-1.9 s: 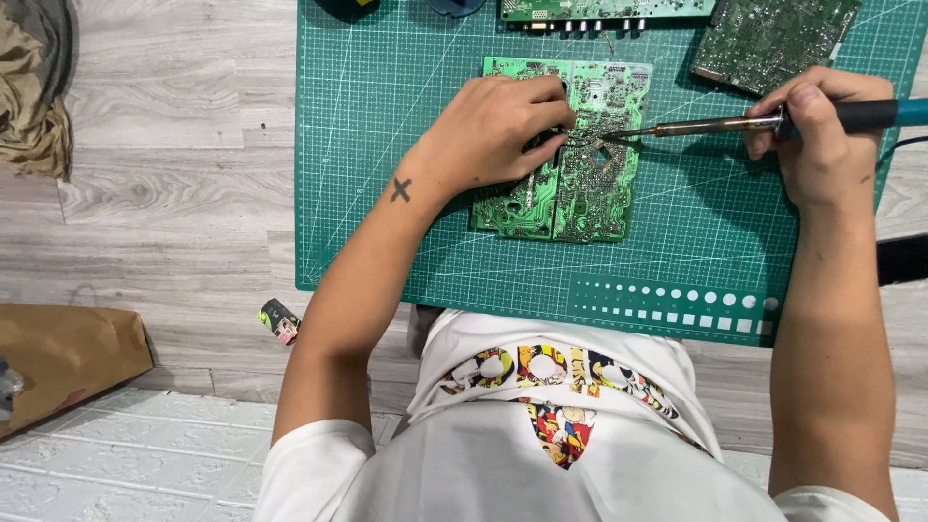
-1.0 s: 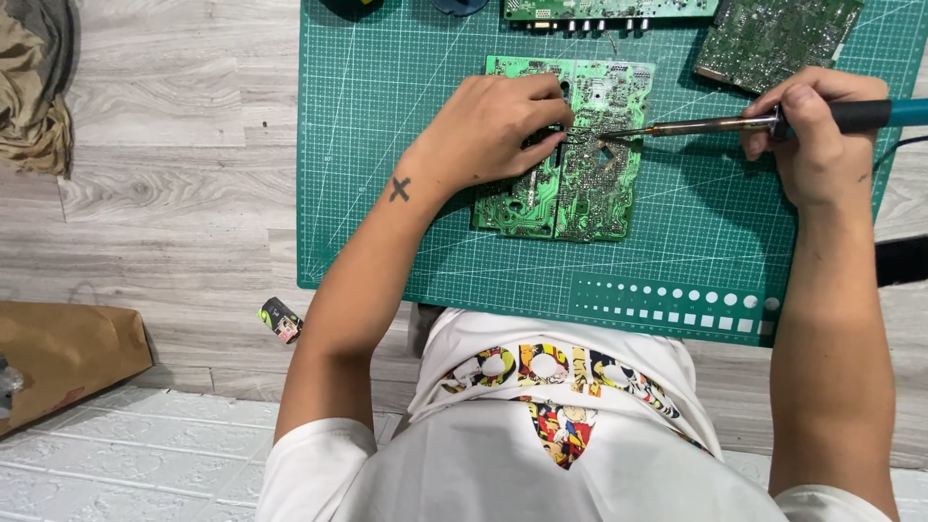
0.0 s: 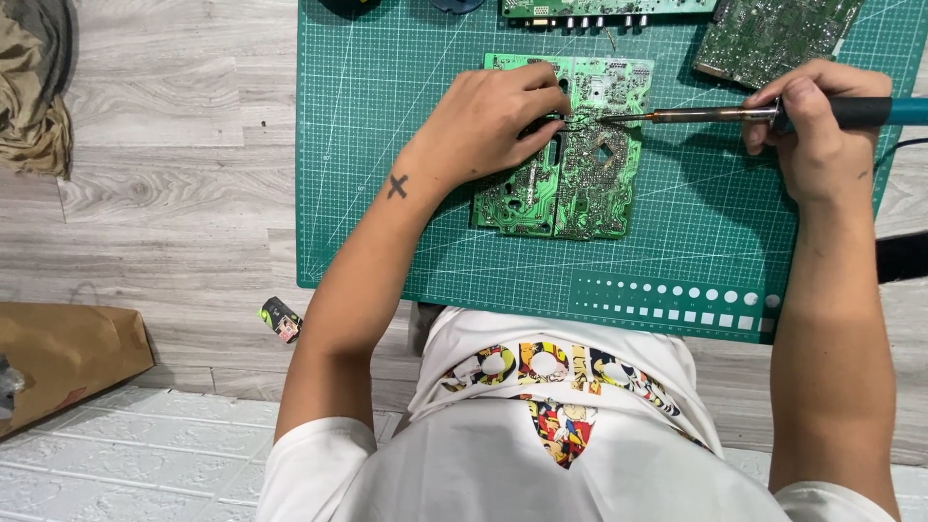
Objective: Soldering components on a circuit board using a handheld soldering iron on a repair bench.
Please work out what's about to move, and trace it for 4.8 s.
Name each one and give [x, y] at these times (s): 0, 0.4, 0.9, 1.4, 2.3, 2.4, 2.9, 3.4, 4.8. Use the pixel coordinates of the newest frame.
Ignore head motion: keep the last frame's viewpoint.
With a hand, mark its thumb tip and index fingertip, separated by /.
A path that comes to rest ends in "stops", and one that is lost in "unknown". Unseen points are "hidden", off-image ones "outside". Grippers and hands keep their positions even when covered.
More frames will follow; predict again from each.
soldering iron with teal handle: [780, 115] [778, 114] [784, 110] [782, 110] [779, 109] [781, 110] [772, 110] [778, 108] [800, 106]

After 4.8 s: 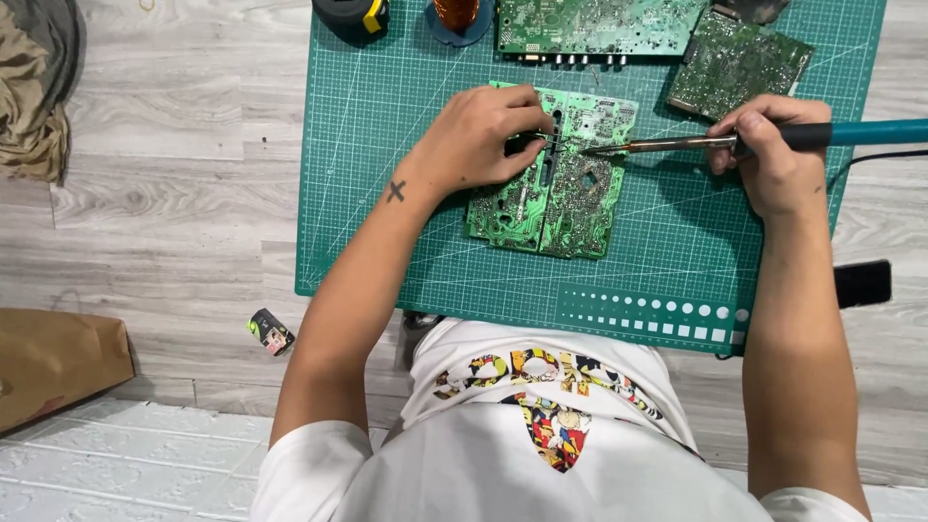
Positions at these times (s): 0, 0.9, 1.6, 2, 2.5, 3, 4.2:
soldering iron with teal handle: [757, 139] [747, 139] [740, 141] stops

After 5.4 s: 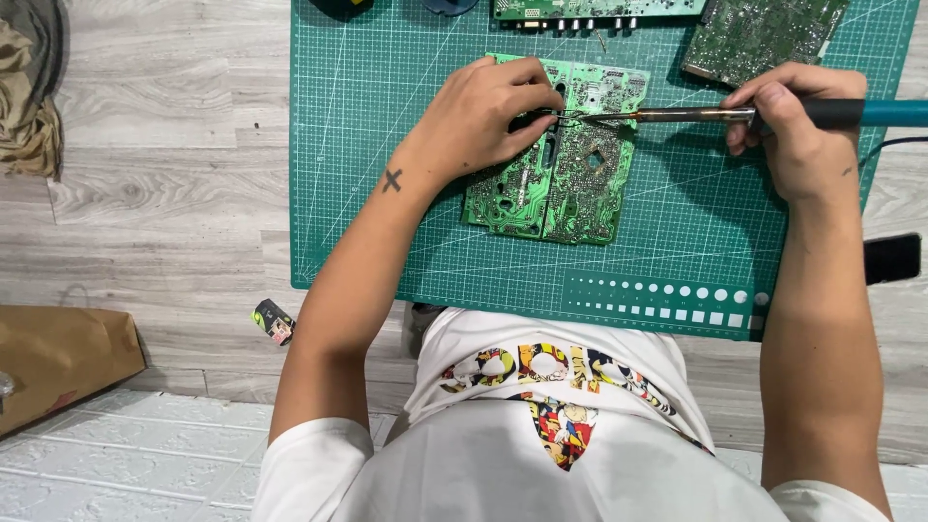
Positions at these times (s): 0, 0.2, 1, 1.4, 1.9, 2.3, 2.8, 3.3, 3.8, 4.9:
soldering iron with teal handle: [758, 115] [763, 113] [766, 117] [775, 118] [760, 146] [764, 132] [778, 136] [788, 166] [793, 166] [791, 121]
light green circuit board with slots: [554, 149] [554, 149] [554, 149] [554, 149] [554, 145] [551, 122] [552, 122] [556, 130] [557, 162] [566, 155]
thin metal tweezers: [550, 113] [549, 113] [548, 116] [522, 129] [523, 133] [520, 111] [517, 101] [466, 56] [439, 187] [547, 107]
left hand: [553, 118]/[556, 107] [553, 117]/[556, 107] [552, 119]/[553, 112] [528, 130]/[531, 133] [525, 130]/[528, 133] [517, 111]/[515, 110] [531, 100]/[531, 97] [468, 62]/[459, 61] [444, 195]/[432, 187] [549, 113]/[543, 104]
right hand: [754, 84]/[726, 99] [761, 80]/[730, 96] [767, 84]/[735, 101] [781, 83]/[747, 102] [746, 117]/[727, 132] [760, 102]/[735, 114] [782, 101]/[752, 119] [795, 138]/[761, 174] [781, 132]/[749, 172] [784, 84]/[753, 108]

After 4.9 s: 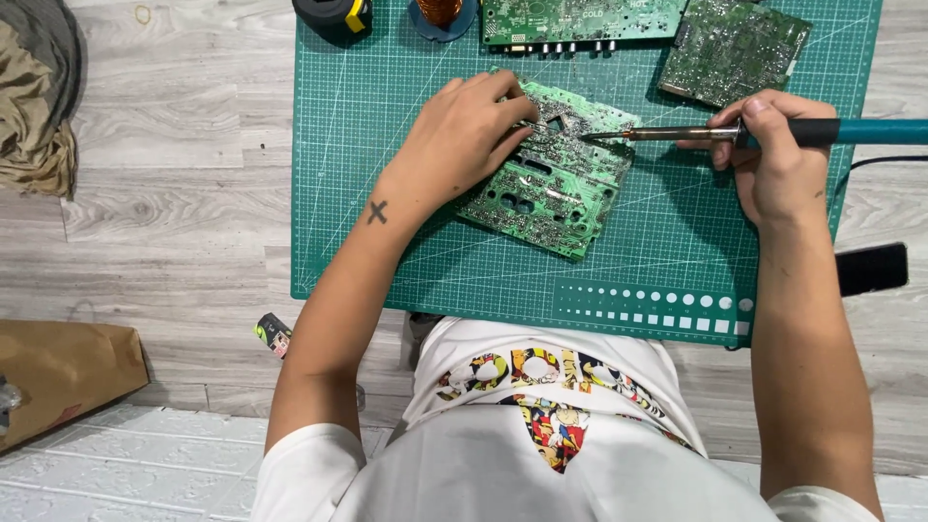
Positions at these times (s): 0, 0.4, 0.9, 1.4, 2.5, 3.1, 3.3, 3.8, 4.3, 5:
soldering iron with teal handle: [754, 133] [753, 137] [752, 139] [775, 161] [762, 167] [763, 162] [763, 167] stops
thin metal tweezers: [528, 123] [538, 116] [507, 157] [491, 186] [511, 200] [500, 133] [512, 117] [532, 106] [514, 94] [528, 96]
left hand: [530, 128]/[524, 121] [542, 121]/[539, 111] [505, 168]/[504, 152] [494, 198]/[488, 186] [509, 206]/[498, 200] [500, 137]/[491, 133] [508, 123]/[497, 115] [527, 104]/[512, 112] [516, 99]/[508, 90] [528, 98]/[520, 94]
right hand: [744, 100]/[720, 122] [739, 106]/[714, 128] [734, 107]/[713, 128] [779, 118]/[761, 161] [759, 132]/[732, 155] [771, 129]/[745, 152] [774, 131]/[744, 158] [759, 136]/[739, 164] stops

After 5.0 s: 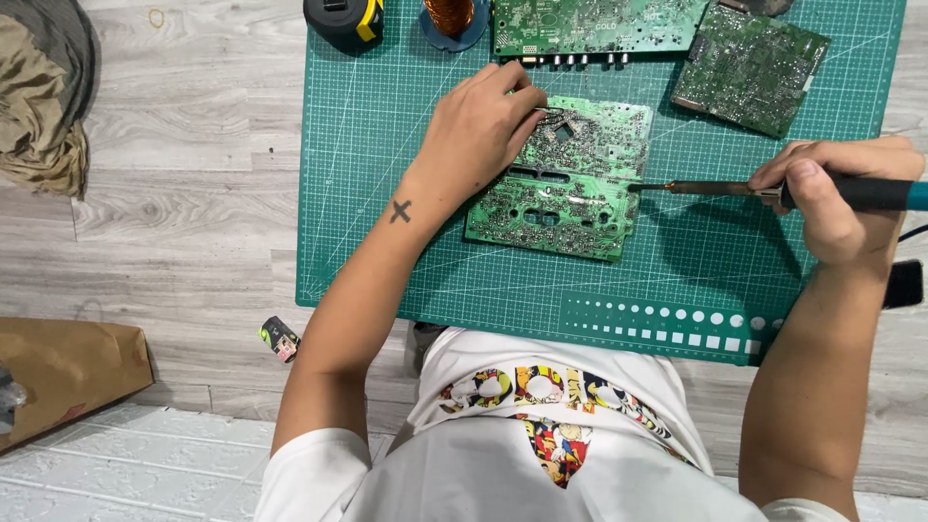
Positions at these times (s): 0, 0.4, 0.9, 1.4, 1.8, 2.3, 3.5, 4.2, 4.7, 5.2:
soldering iron with teal handle: [786, 191] [784, 192] [786, 195] [781, 204] [793, 205] [745, 171] [711, 156] stops
light green circuit board with slots: [558, 175] [558, 175] [558, 175] [557, 201] [560, 209] stops
thin metal tweezers: [541, 109] [540, 115] [545, 141] [548, 159] [541, 162] [528, 144] [523, 146] stops
left hand: [541, 111]/[532, 106] [538, 111]/[530, 112] [542, 141]/[536, 137] [549, 163]/[540, 156] [544, 169]/[535, 160] [531, 150]/[525, 139] [524, 149]/[521, 144] stops
right hand: [787, 157]/[762, 183] [782, 156]/[760, 185] [786, 159]/[766, 187] [781, 170]/[757, 197] [796, 172]/[771, 204] [753, 142]/[725, 157] [714, 128]/[688, 146] stops

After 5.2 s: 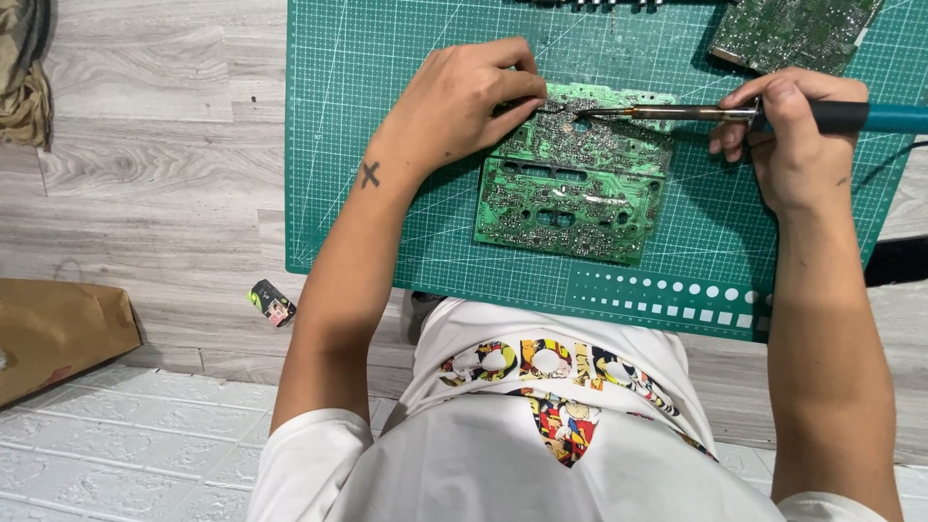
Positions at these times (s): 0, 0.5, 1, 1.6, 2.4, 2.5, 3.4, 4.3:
soldering iron with teal handle: [758, 115] [754, 117] [751, 119] [743, 127] [745, 129] [746, 125] [754, 128] [753, 129]
right hand: [762, 77]/[725, 105] [754, 83]/[721, 105] [748, 86]/[714, 108] [734, 95]/[706, 113] [740, 100]/[710, 114] [742, 96]/[713, 111] [748, 97]/[715, 112] [754, 98]/[724, 115]

